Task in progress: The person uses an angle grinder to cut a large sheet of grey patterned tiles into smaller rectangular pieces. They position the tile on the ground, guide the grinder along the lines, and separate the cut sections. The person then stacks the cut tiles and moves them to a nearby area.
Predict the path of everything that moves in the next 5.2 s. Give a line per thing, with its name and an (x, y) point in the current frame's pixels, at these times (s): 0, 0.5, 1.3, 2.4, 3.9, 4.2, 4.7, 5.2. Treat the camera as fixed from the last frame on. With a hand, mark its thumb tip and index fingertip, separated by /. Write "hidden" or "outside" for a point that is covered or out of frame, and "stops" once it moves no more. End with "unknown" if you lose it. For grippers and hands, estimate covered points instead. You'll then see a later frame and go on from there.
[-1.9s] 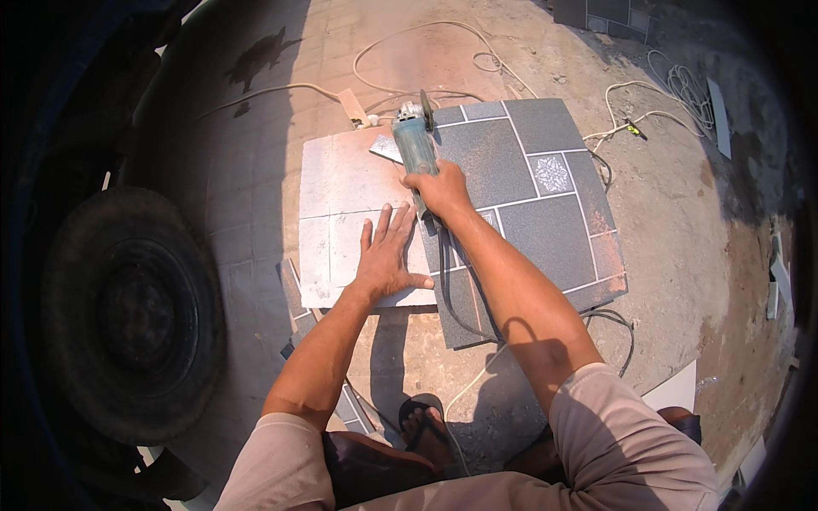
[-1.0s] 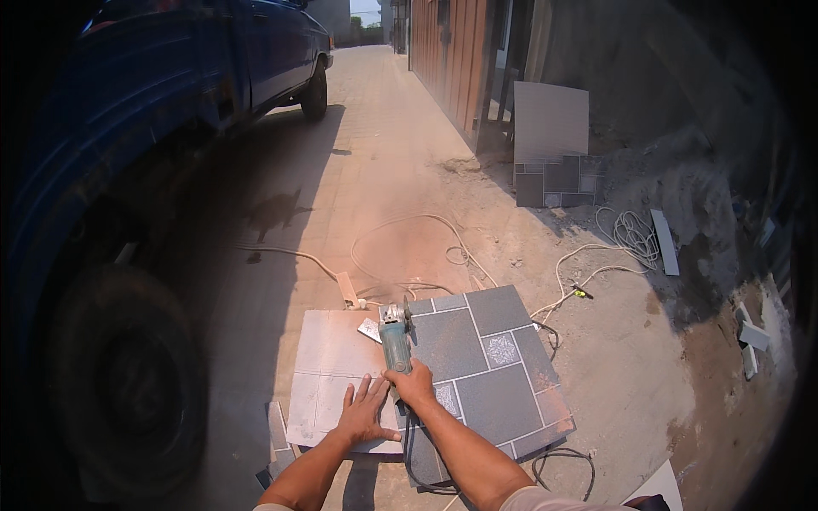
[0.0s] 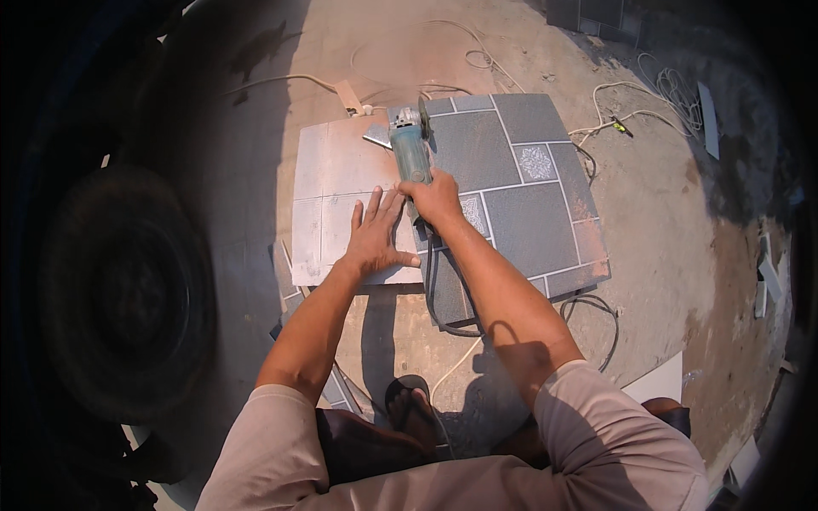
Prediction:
teal angle grinder: (410, 149) (411, 158) (414, 166) (419, 184) (424, 205) (424, 205) (425, 215) (428, 224)
right hand: (403, 186)/(419, 185) (403, 195)/(418, 192) (408, 207)/(420, 202) (409, 226)/(424, 219) (417, 250)/(430, 240) (417, 251)/(430, 242) (418, 258)/(434, 248) (418, 268)/(431, 257)

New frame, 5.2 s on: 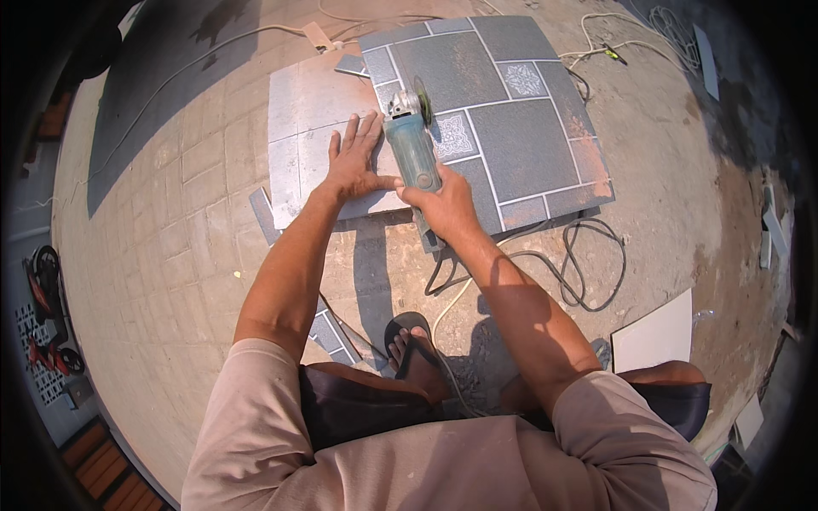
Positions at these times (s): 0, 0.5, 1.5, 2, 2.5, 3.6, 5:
teal angle grinder: (410, 146) (411, 151) (416, 164) (419, 175) (420, 184) (439, 246) (422, 192)
right hand: (403, 191)/(418, 181) (405, 197)/(421, 186) (412, 210)/(427, 202) (414, 220)/(430, 208) (416, 232)/(431, 217) (435, 297)/(450, 276) (415, 242)/(433, 226)

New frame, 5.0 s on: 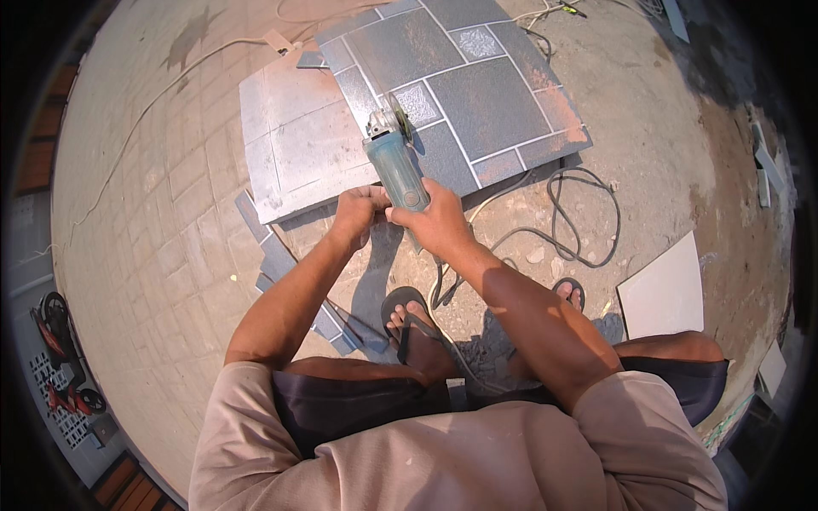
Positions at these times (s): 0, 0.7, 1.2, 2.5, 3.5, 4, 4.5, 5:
teal angle grinder: (395, 164) (401, 176) (410, 193) (404, 184) (422, 226) (426, 235) (436, 254) (496, 214)
left hand: (391, 193)/(392, 196) (392, 193)/(396, 195) (391, 194)/(395, 196) (390, 192)/(392, 197) (394, 193)/(397, 194) (394, 192)/(395, 195) (399, 192)/(399, 192) (354, 325)/(349, 328)
right hand: (394, 211)/(412, 196) (400, 224)/(412, 206) (410, 246)/(422, 225) (408, 236)/(416, 217) (424, 277)/(440, 253) (426, 287)/(444, 262) (440, 304)/(457, 272) (484, 278)/(488, 247)

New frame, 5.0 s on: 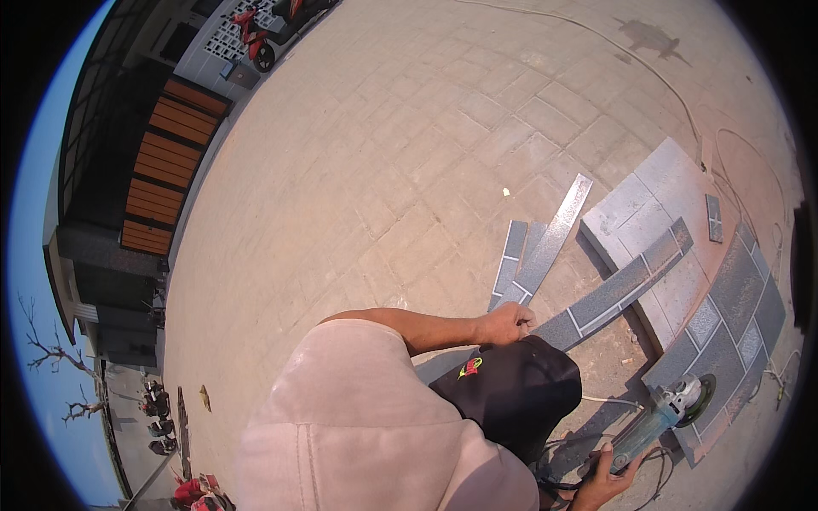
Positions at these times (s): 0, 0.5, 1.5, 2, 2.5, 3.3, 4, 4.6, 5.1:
teal angle grinder: (652, 423) (679, 395) (730, 459) (739, 435) (707, 465) (691, 508) outside stops
long grey tile strip: (613, 291) (487, 250) (520, 231) stops
left hand: (521, 338)/(517, 335) (471, 317)/(470, 316) (588, 321)/(570, 315) (693, 452)/(701, 437) (675, 464)/(685, 447) (709, 311)/(698, 301) (642, 352)/(638, 346) (576, 475)/(563, 467) (363, 482)/(361, 463)
right hand: (603, 436)/(623, 426) (645, 421)/(664, 413) (713, 456)/(712, 456) (732, 444)/(725, 438) (706, 464)/(701, 456) (675, 505)/outside (690, 459)/(679, 477) (699, 416)/(690, 414) unknown

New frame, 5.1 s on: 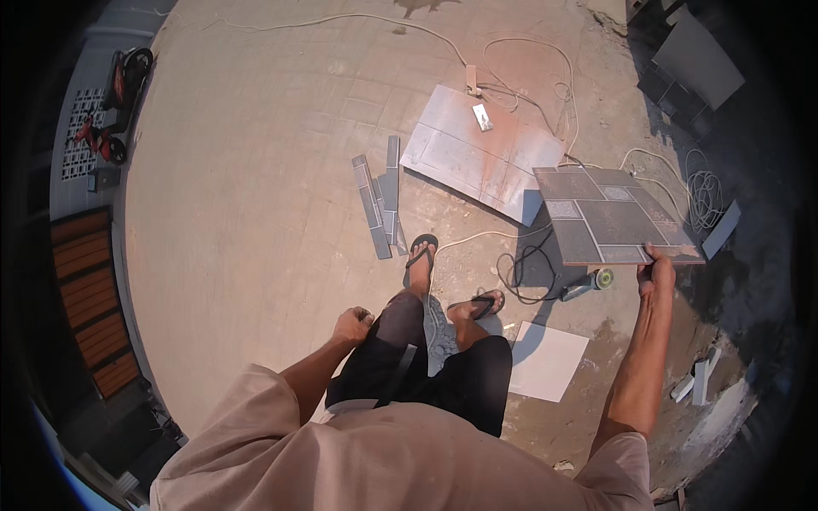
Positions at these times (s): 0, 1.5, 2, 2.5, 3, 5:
grey patterned tile: (611, 215) (709, 296) (732, 144) (700, 93) (673, 78) (676, 99)
left hand: (372, 317)/(368, 315) (461, 177)/(453, 183) (564, 111)/(556, 118) (600, 70)/(592, 79) (654, 72)/(652, 77) (622, 135)/(608, 136)
right hand: (650, 240)/(650, 241) (703, 321)/(707, 321) (748, 179)/(746, 174) (722, 110)/(719, 109) (692, 84)/(690, 88) (726, 80)/(729, 81)

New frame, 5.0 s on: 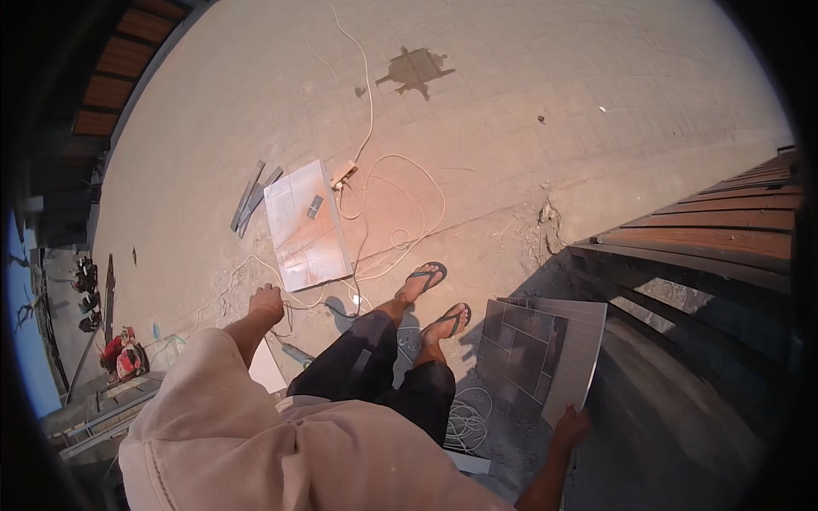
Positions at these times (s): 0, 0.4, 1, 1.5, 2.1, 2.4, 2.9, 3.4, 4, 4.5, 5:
large tile with ribbed beige back: (571, 351) (592, 356) (573, 305) (465, 228) (275, 188) (248, 200) (233, 304) (220, 339) (185, 292) (171, 287) (172, 295)
left hand: (278, 308)/(276, 300) (309, 434)/(307, 434) (307, 421)/(310, 423) (242, 324)/(246, 322) (173, 324)/(176, 322) (194, 332)/(200, 335) (158, 282)/(162, 285) (164, 263)/(167, 264) (163, 242)/(174, 244) (182, 282)/(192, 286) (180, 293)/(192, 294)
right hand: (566, 406)/(576, 410) (598, 406)/(610, 405) (611, 368)/(634, 363) (519, 292)/(560, 293) (264, 205)/(276, 196) (215, 252)/(224, 250) (199, 346)/(207, 350) (212, 370)/(220, 374) (180, 334)/(179, 341) (161, 324)/(160, 329) (158, 312)/(156, 315)

